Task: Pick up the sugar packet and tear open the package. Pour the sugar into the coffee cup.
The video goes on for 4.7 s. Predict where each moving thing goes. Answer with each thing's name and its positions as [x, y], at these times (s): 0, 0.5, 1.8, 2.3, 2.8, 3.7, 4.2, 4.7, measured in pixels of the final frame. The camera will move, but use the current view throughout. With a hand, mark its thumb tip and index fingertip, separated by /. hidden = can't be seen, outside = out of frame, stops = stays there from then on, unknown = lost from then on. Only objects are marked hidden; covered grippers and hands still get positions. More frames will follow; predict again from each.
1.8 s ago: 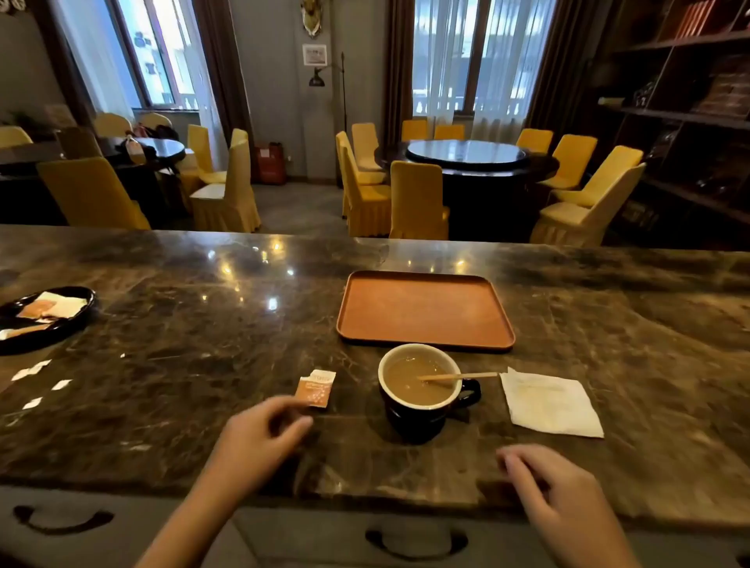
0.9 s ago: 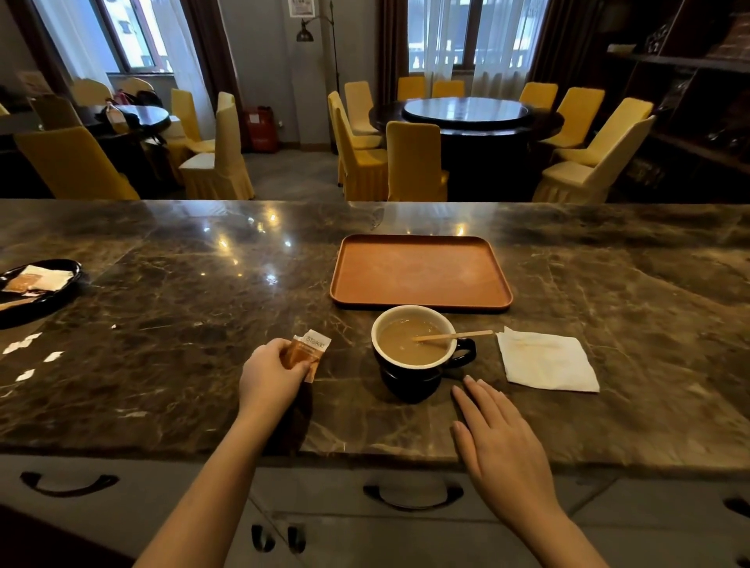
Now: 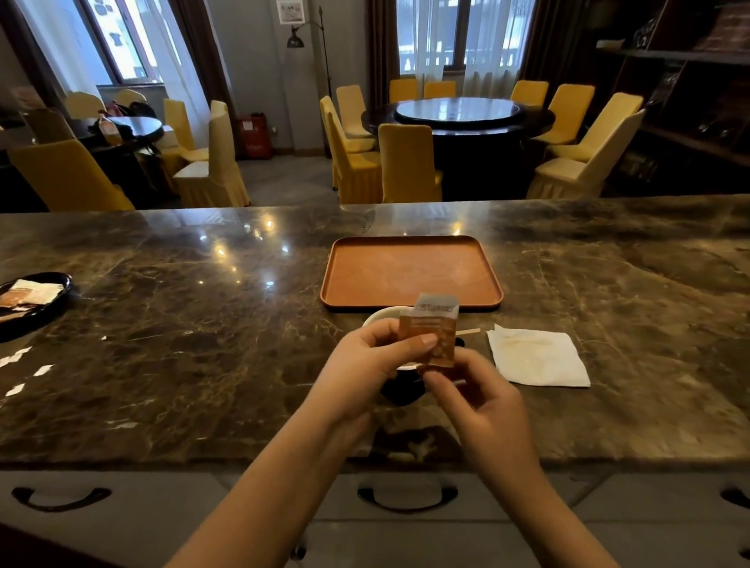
orange and white sugar packet: [429, 331] [438, 266] [404, 290] [403, 287] [403, 288] [403, 288] [405, 285] [417, 244]
left hand: [432, 339]/[437, 331] [438, 269]/[443, 269] [411, 293]/[409, 294] [415, 294]/[412, 298] [416, 297]/[413, 302] [415, 300]/[411, 303] [385, 281]/[399, 262] [424, 266]/[408, 243]
right hand: [423, 368]/[420, 350] [453, 273]/[438, 275] [415, 288]/[409, 285] [415, 284]/[409, 281] [413, 286]/[410, 282] [414, 286]/[409, 283] [423, 284]/[414, 284] [427, 262]/[416, 261]

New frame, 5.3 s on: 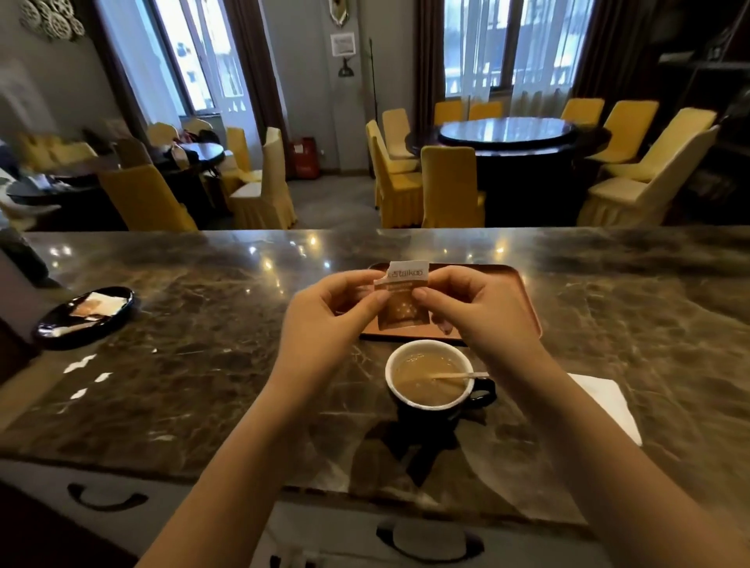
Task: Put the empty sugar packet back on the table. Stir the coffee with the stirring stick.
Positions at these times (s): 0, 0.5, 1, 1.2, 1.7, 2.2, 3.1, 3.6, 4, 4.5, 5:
orange and white sugar packet: [403, 294] [366, 337] [317, 381] [318, 382] [320, 366] [305, 375] stops
wooden stirring stick: [459, 375] [459, 375] [459, 375] [467, 376] [444, 378] [437, 378] [471, 367] [446, 381] [465, 367] [439, 374] [469, 367]
left hand: [386, 290]/[393, 270] [357, 326]/[365, 314] [316, 367]/[318, 369] [317, 374]/[315, 367] [314, 355]/[318, 334] [383, 402]/[378, 364] [386, 404]/[378, 365] [387, 405]/[379, 364] [390, 408]/[391, 372] stops
right hand: [414, 290]/[408, 285] [376, 334]/[372, 335] [497, 356]/[496, 358] [483, 373]/[480, 368] [458, 353]/[444, 367] [448, 366]/[436, 375] [482, 332]/[470, 355] [459, 351]/[446, 370] [478, 337]/[468, 351] [452, 352]/[441, 366] [479, 334]/[470, 354]

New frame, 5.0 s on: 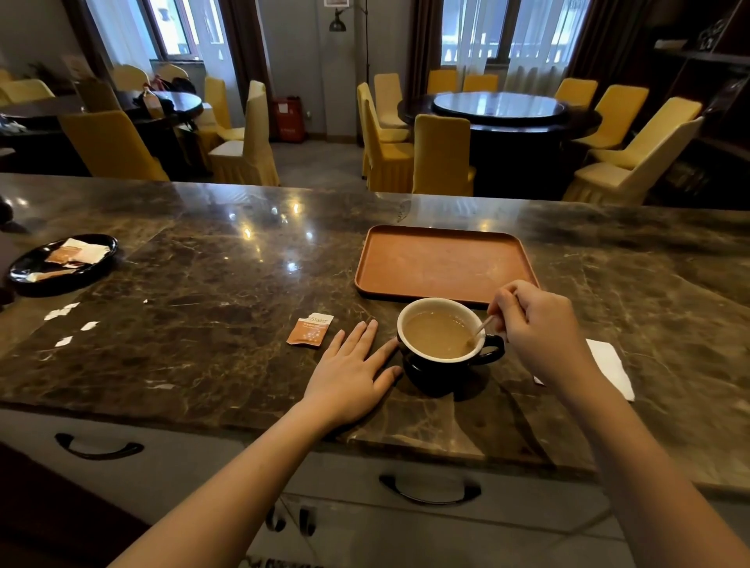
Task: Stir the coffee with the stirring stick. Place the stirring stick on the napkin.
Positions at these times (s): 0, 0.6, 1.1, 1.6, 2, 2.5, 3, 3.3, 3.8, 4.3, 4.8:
wooden stirring stick: [486, 321] [479, 305] [498, 316] [491, 324] [510, 323] [563, 335] [607, 359] [585, 387] [582, 391] [583, 398] [583, 398]
left hand: [398, 364]/[396, 330] [398, 364]/[394, 327] [398, 364]/[394, 328] [397, 364]/[393, 327] [397, 364]/[393, 328] [397, 364]/[393, 328] [397, 365]/[392, 328] [398, 364]/[392, 328] [397, 365]/[391, 328] [444, 376]/[406, 296] [446, 369]/[418, 301]
right hand: [498, 290]/[487, 310] [496, 291]/[482, 290] [518, 300]/[505, 304] [508, 312]/[496, 314] [538, 309]/[522, 312] [614, 330]/[584, 328] [635, 389]/[624, 364] [593, 427]/[594, 398] [582, 437]/[583, 407] [507, 430]/[495, 368] [479, 408]/[484, 355]

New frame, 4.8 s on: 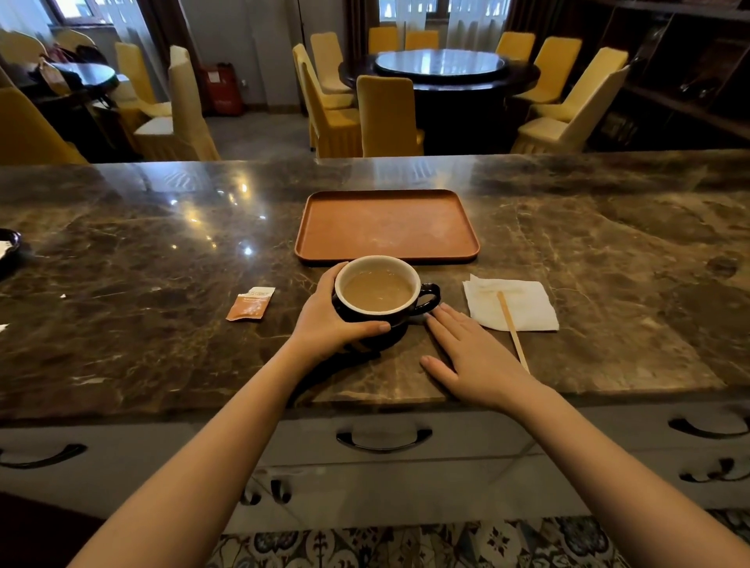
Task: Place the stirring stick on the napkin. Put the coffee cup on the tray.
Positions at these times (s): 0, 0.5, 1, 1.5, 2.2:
black coffee cup with white rim: [376, 299] [377, 249] [382, 210] [385, 200] [391, 203]
left hand: [386, 323]/[355, 261] [388, 272]/[355, 222] [396, 228]/[367, 192] [397, 215]/[374, 184] [401, 219]/[381, 185]

